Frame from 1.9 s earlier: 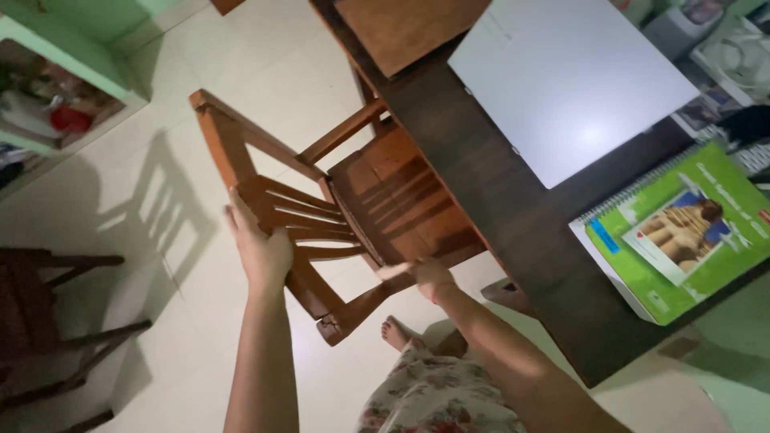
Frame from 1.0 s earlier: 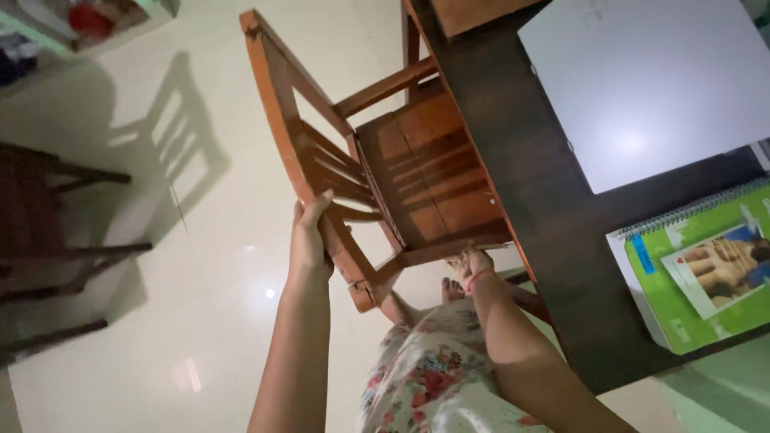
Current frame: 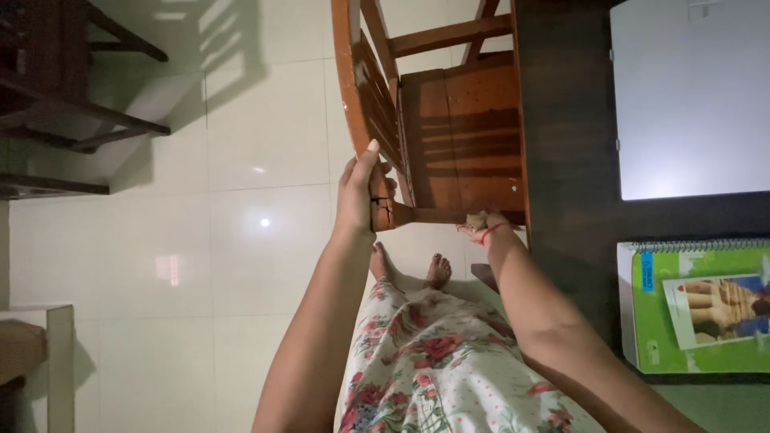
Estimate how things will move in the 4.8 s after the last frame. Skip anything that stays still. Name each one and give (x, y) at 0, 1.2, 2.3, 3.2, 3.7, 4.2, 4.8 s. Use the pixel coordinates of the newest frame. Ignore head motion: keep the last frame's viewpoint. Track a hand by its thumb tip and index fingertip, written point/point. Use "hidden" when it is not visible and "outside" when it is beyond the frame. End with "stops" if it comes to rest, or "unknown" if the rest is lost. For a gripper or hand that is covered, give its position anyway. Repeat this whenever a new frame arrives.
small beige cloth: (474, 223) (325, 12) hidden hidden hidden (353, 135) hidden
left hand: (371, 145)/(380, 156) (365, 208)/(341, 169) (366, 210)/(342, 164) (358, 215)/(350, 176) (356, 179)/(353, 145) (340, 157)/(320, 123) (342, 138)/(326, 97)
right hand: (490, 206)/(473, 205) (308, 97)/(333, 54) (330, 31)/(329, 57) (297, 88)/(313, 52) (306, 52)/(321, 23) (352, 116)/(350, 109) (420, 218)/(420, 183)

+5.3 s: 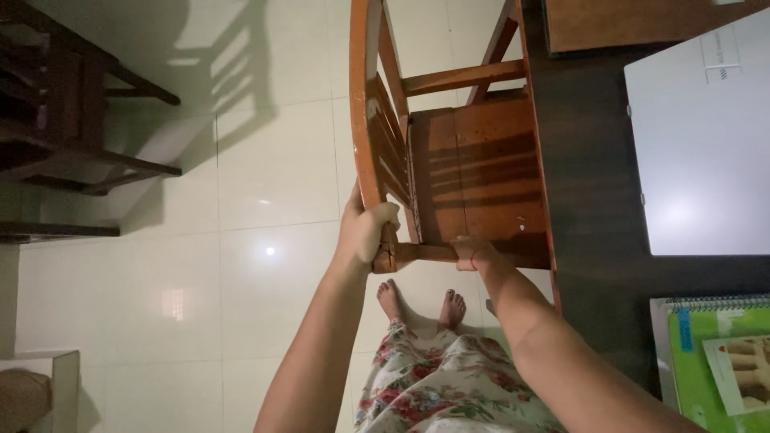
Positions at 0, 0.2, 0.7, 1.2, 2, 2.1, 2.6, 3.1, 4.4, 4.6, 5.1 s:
small beige cloth: hidden hidden hidden hidden hidden hidden (395, 196) hidden (351, 113) (353, 113) (358, 87)
left hand: (390, 212)/(381, 170) (383, 210)/(379, 175) (384, 238)/(373, 199) (385, 237)/(379, 216) (370, 260)/(339, 197) (373, 265)/(340, 200) (383, 287)/(346, 228) (388, 295)/(348, 234) (358, 245)/(326, 186) (357, 246)/(329, 188) (356, 210)/(328, 148)
right hand: (459, 265)/(452, 247) (459, 263)/(452, 252) (501, 278)/(486, 256) (508, 271)/(496, 252) (499, 273)/(492, 261) (498, 275)/(492, 259) (382, 146)/(397, 126) (335, 151)/(357, 108) (320, 134)/(344, 82) (324, 129)/(339, 86) (336, 92)/(364, 77)

